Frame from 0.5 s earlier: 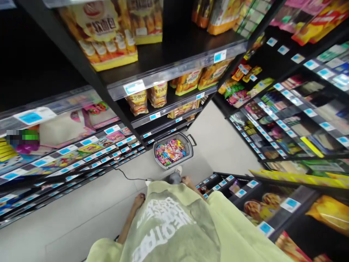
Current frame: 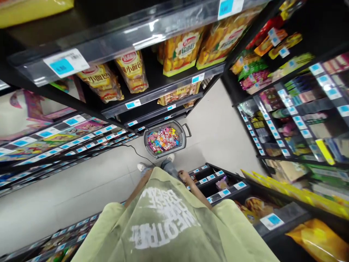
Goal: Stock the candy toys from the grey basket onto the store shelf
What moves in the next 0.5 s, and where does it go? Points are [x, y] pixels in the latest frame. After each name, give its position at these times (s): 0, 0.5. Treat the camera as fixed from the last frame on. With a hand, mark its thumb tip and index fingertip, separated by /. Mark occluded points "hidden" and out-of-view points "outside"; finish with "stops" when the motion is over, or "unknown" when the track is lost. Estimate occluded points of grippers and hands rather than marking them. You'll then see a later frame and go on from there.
right hand: [176, 174]/[178, 173] [183, 166]/[181, 164]

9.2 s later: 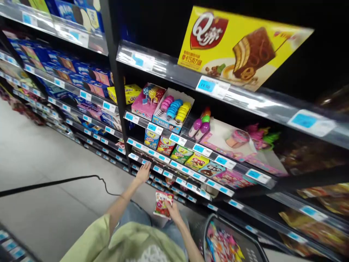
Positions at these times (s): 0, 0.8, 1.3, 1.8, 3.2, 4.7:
red and white candy packet: [163, 205] [160, 197] [160, 195] [159, 195] [157, 197] [164, 193]
left hand: [149, 171]/[152, 162] [154, 167]/[156, 162] [153, 167]/[155, 162] [153, 167]/[155, 163] [148, 159]/[152, 158] [160, 201]/[160, 191]
right hand: [165, 198]/[162, 203] [160, 192]/[160, 195] [160, 193]/[159, 193] [159, 193]/[158, 195] [158, 195]/[158, 195] [170, 190]/[166, 190]

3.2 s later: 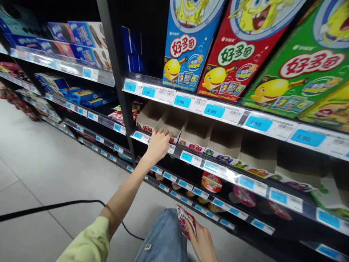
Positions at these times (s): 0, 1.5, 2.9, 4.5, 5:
red and white candy packet: [186, 222] [202, 215] [184, 195] hidden hidden
left hand: [165, 140]/[171, 138] [197, 237]/[194, 211] [189, 204]/[179, 174] unknown
right hand: [188, 220]/[185, 217] [217, 209]/[203, 208] [196, 208]/[189, 206] [192, 219]/[187, 216] [186, 219]/[182, 217]

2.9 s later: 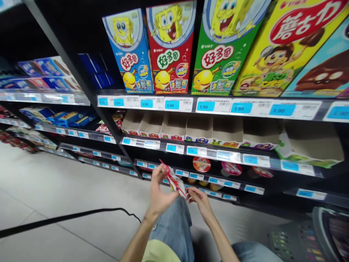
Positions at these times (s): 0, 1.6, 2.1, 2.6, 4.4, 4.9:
right hand: [189, 190]/[185, 190] [187, 199]/[185, 199] [183, 202]/[182, 201] [196, 211]/[194, 209] [185, 207]/[187, 206] unknown

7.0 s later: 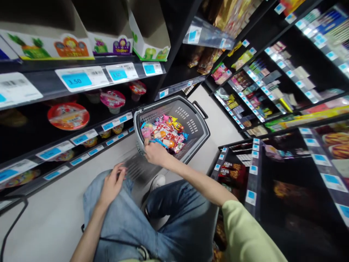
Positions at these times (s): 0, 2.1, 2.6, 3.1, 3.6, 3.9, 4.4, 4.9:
grey shopping basket: [169, 132] hidden hidden [149, 159] stops
blue candy toy with handle: [144, 126] [144, 126] [144, 126] [144, 126] [144, 126] [144, 126] [140, 133] [135, 141]

